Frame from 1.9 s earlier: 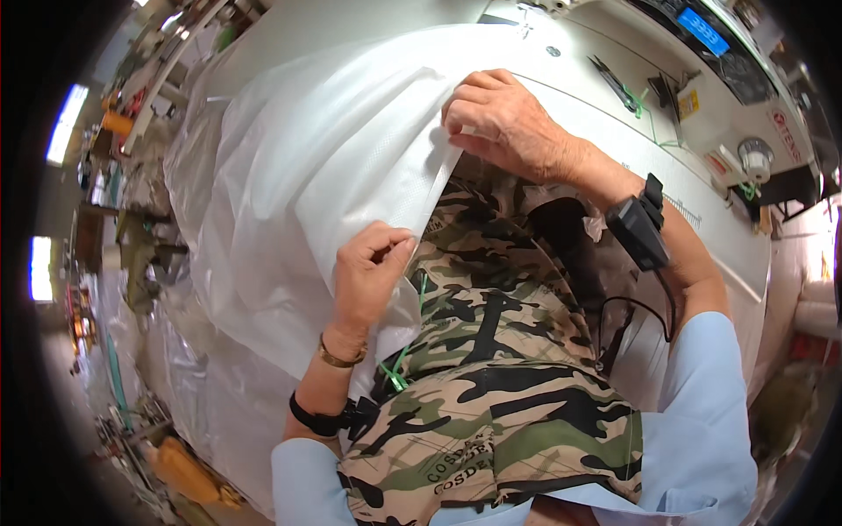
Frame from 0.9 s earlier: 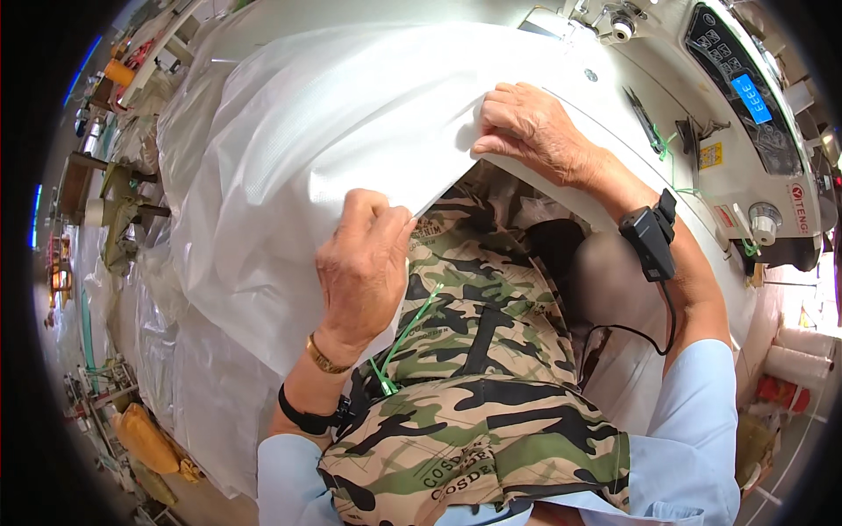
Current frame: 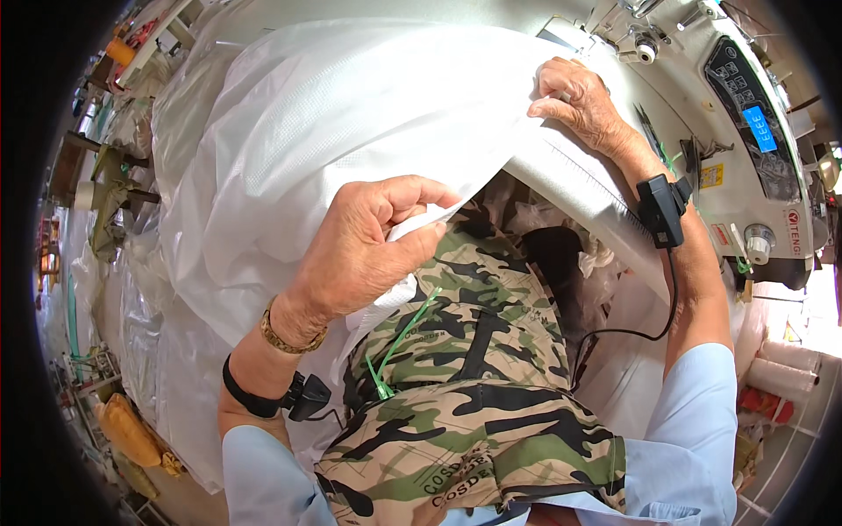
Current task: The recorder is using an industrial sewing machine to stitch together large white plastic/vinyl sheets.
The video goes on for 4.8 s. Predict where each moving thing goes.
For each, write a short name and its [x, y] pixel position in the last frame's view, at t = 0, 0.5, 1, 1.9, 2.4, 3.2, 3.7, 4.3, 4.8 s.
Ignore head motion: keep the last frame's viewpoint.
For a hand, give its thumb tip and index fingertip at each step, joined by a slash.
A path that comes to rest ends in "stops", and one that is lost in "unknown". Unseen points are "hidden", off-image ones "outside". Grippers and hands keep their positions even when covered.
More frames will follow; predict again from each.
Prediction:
large white plastic sheet: [329, 151] [338, 159] [389, 131] [384, 83] [355, 142] [350, 150] [374, 162] [359, 202] [363, 212]
left hand: [434, 231]/[451, 209] [451, 253]/[466, 234] [479, 245]/[483, 242] [559, 92]/[549, 89] [406, 294]/[402, 272] [361, 269]/[356, 273] [381, 322]/[380, 307] [415, 309]/[395, 289] [417, 318]/[406, 295]
right hand: [526, 115]/[557, 100] [536, 93]/[561, 72] [544, 113]/[566, 86] [576, 94]/[570, 84] [535, 125]/[546, 96] [434, 283]/[442, 274] [385, 348]/[381, 360] [428, 298]/[418, 306] [430, 303]/[426, 307]

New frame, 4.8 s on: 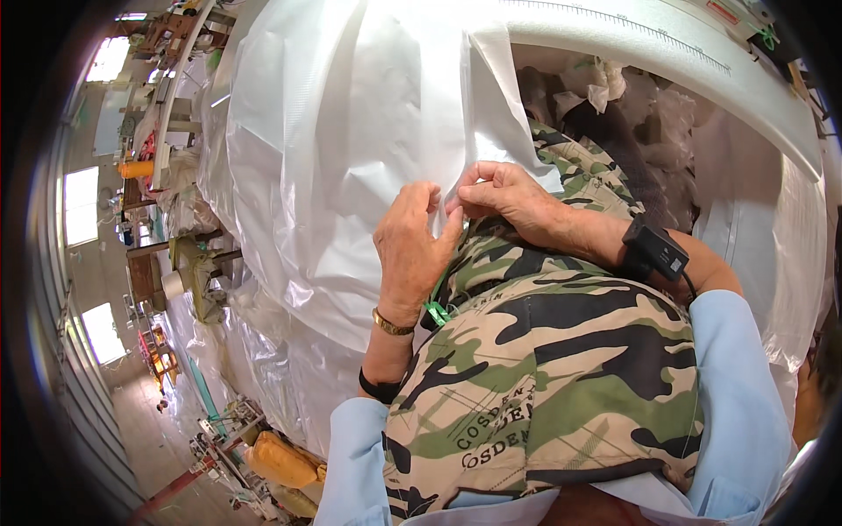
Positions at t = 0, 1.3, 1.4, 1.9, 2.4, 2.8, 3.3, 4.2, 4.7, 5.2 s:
large white plastic sheet: [362, 138] [354, 130] [351, 133] [343, 134] [320, 158] [325, 137] [323, 19] [342, 147] [337, 142] [330, 130]
left hand: [458, 210]/[437, 191] [389, 190]/[403, 200] [384, 192]/[399, 195] [384, 185]/[398, 170] [435, 195]/[447, 184] [414, 189]/[420, 189] [293, 117]/[271, 131] [428, 202]/[421, 177] [422, 183]/[413, 180] [399, 188]/[394, 169]
right hand: [461, 188]/[461, 196] [527, 140]/[535, 113] [526, 151]/[526, 137] [526, 148]/[532, 143] [452, 280]/[464, 266] [440, 287]/[440, 267] [318, 139]/[313, 124] [440, 111]/[438, 105] [446, 114]/[443, 97] [439, 78]/[448, 48]

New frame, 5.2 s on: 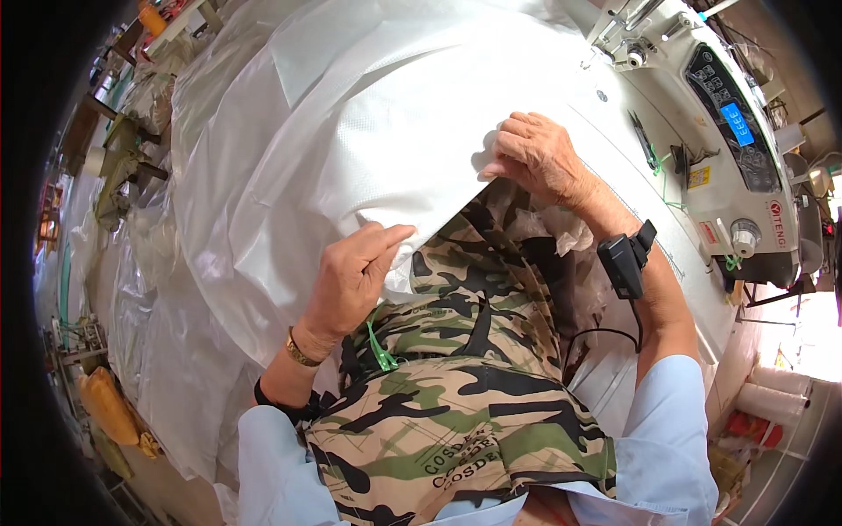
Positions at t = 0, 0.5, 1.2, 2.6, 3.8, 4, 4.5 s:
large white plastic sheet: [368, 151] [379, 151] [412, 107] [403, 104] [415, 136] [424, 139] [448, 127]
left hand: [398, 248]/[403, 229] [400, 252]/[413, 242] [449, 251]/[446, 246] [502, 192]/[511, 150] [304, 271]/[308, 270] [413, 260]/[409, 241] [422, 188]/[433, 192]
right hand: [484, 175]/[508, 156] [523, 143]/[543, 110] [543, 111]/[567, 104] [579, 118]/[583, 98] [495, 249]/[494, 239] [399, 305]/[407, 290] [510, 208]/[512, 203]

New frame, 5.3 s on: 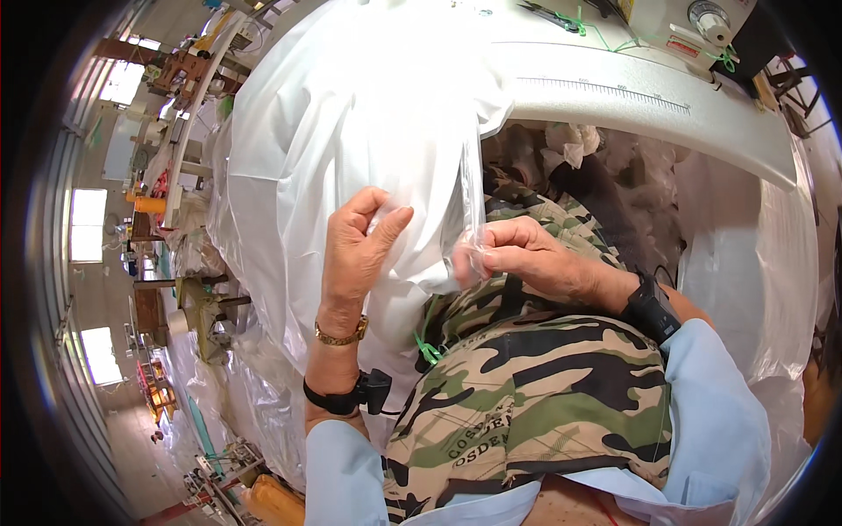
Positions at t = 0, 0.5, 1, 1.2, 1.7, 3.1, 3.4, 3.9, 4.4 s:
large white plastic sheet: [362, 158] [358, 164] [356, 161] [360, 155] [364, 153] [329, 170] [326, 179] [319, 186] [340, 171]
left hand: [406, 209]/[402, 216] [427, 212]/[427, 225] [443, 225]/[440, 236] [442, 224]/[448, 231] [448, 199]/[439, 204] [453, 111]/[439, 94] [458, 122]/[446, 97] [441, 78]/[443, 105] [395, 67]/[409, 73]
right hand: [477, 252]/[478, 276] [457, 279]/[467, 254] [453, 299]/[450, 288] [451, 303]/[452, 295] [436, 318]/[438, 306] [473, 98]/[470, 85] [460, 103]/[459, 93] [447, 104]/[448, 97] [473, 155]/[470, 154]

